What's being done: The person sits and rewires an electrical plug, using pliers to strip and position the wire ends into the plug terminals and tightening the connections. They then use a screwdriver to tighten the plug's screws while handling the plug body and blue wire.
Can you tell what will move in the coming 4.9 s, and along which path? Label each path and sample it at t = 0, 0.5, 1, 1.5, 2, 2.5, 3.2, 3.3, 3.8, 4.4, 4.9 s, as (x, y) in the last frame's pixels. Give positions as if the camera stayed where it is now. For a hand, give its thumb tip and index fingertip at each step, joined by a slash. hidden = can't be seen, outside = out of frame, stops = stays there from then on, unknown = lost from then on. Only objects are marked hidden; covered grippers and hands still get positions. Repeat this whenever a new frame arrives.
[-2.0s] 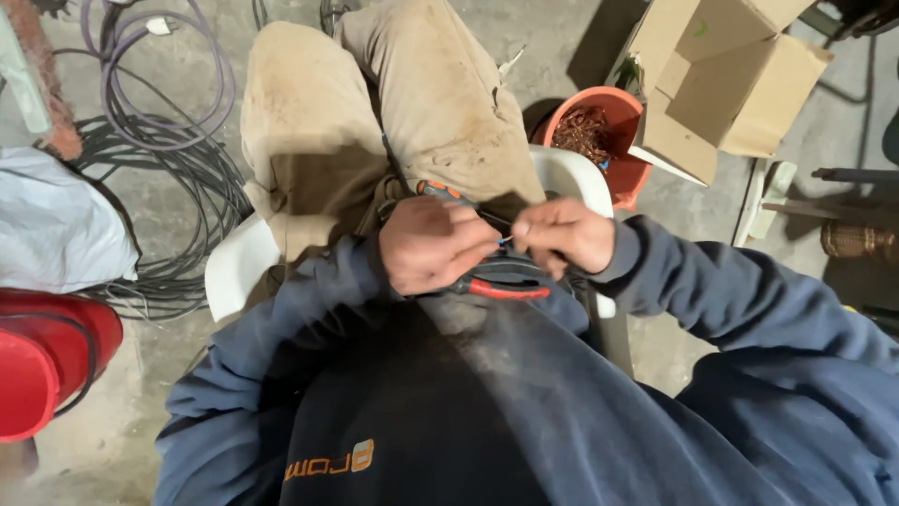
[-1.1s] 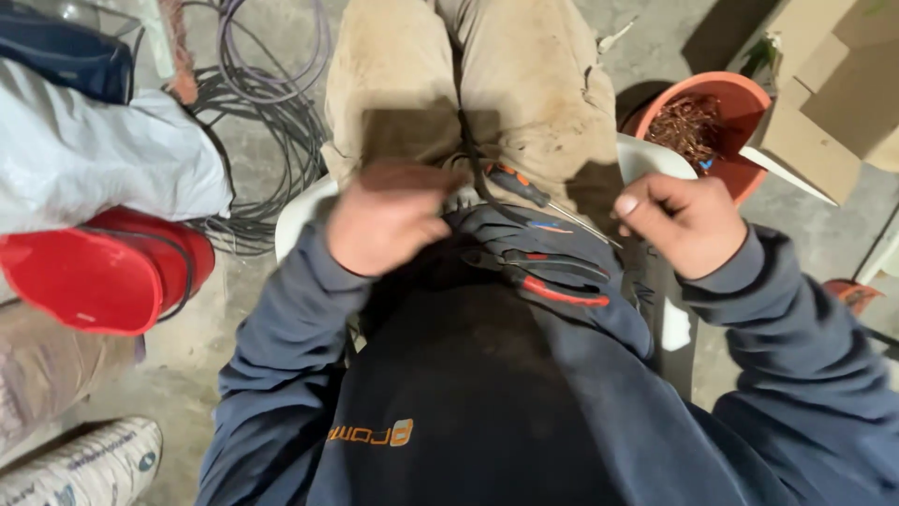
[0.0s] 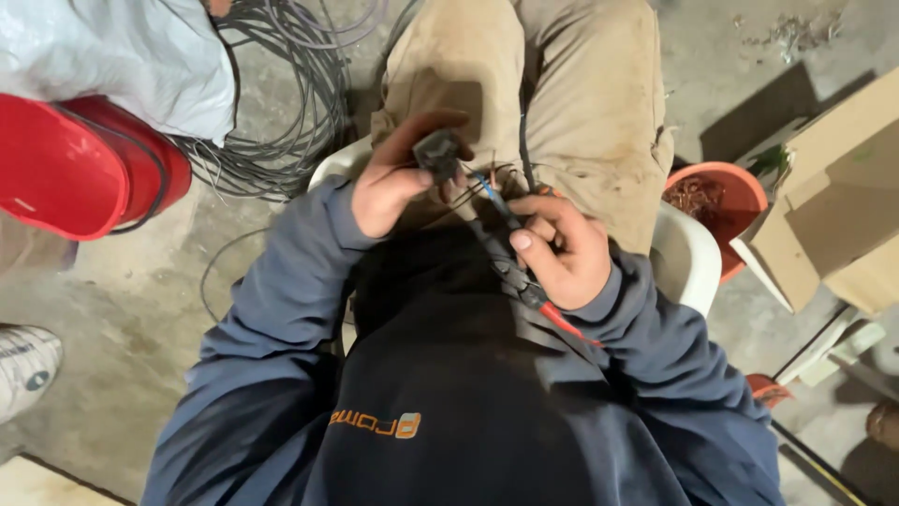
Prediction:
gray electrical plug body: (440, 153) (455, 153) (528, 135) (527, 130) (527, 143) (518, 146) (478, 141) (470, 128) (494, 176) (523, 201) (533, 209)
black cable with stripped wire ends: (506, 214) (502, 219) (585, 209) (542, 204) (542, 200) (531, 206) (509, 210) (508, 209) (524, 228) (536, 238) (542, 242)
left hand: (429, 181)/(460, 116) (441, 181)/(478, 115) (522, 155)/(540, 102) (517, 150)/(536, 104) (522, 180)/(540, 121) (523, 196)/(528, 122) (495, 203)/(478, 118) (485, 200)/(468, 101) (505, 225)/(506, 152) (527, 257)/(545, 186) (531, 265)/(556, 197)
right hand: (520, 233)/(519, 207) (518, 231)/(517, 212) (590, 225)/(581, 216) (556, 224)/(547, 219) (553, 218)/(547, 213) (535, 221)/(541, 208) (514, 222)/(523, 203) (515, 225)/(525, 207) (569, 206)/(572, 188) (591, 202)/(558, 203) (564, 242)/(562, 233)

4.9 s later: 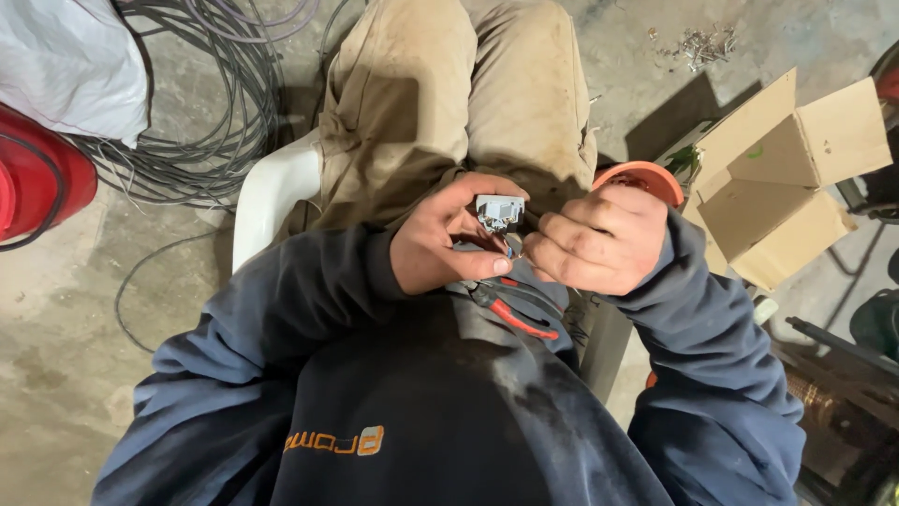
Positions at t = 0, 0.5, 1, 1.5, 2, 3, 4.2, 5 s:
gray electrical plug body: (499, 212) (495, 211) (503, 214) (502, 221) (501, 223) (483, 206) (471, 189) (485, 201)
black cable with stripped wire ends: (513, 246) (510, 248) (516, 249) (507, 249) (506, 253) (498, 239) (490, 237) (500, 233)
left hand: (500, 268)/(521, 200) (496, 263)/(516, 200) (502, 265)/(524, 203) (506, 273)/(522, 211) (505, 275)/(520, 214) (495, 250)/(500, 190) (485, 243)/(484, 168) (485, 269)/(503, 180)
right hand: (531, 245)/(531, 236) (557, 224)/(556, 222) (563, 223)/(536, 227) (543, 240)/(522, 241) (518, 256)/(517, 245) (505, 239)/(507, 231) (478, 252)/(497, 241) (495, 238)/(507, 229)

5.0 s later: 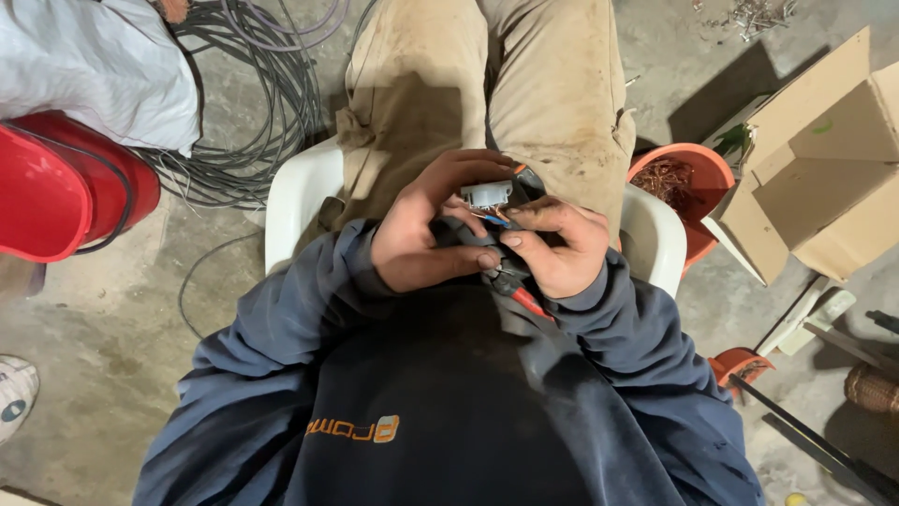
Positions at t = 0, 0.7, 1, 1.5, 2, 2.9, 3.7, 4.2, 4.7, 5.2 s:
gray electrical plug body: (487, 195) (486, 196) (487, 192) (488, 192) (485, 192) (482, 187) (479, 189) (472, 196) (471, 187) (462, 181)
black cable with stripped wire ends: (511, 226) (511, 226) (515, 225) (517, 227) (516, 224) (513, 216) (507, 213) (489, 217) (497, 217) (491, 211)
black and orange screwdriver: (531, 183) (531, 183) (531, 183) (531, 183) (531, 183) (531, 183) (531, 183) (531, 183) (531, 183) (546, 214)
left hand: (489, 264)/(505, 173) (491, 258)/(506, 176) (491, 250)/(506, 166) (490, 251)/(504, 163) (488, 246)/(503, 169) (490, 215)/(497, 170) (477, 211)/(474, 185) (478, 218)/(468, 195) (475, 205)/(465, 182) (466, 198)/(456, 176)
right hand: (506, 232)/(518, 222) (506, 231)/(516, 222) (513, 225)/(520, 219) (515, 226)/(521, 220) (513, 227)/(521, 219) (513, 218)/(522, 215) (495, 220)/(504, 222) (490, 220)/(503, 230) (511, 206)/(531, 206) (583, 260)/(592, 248)

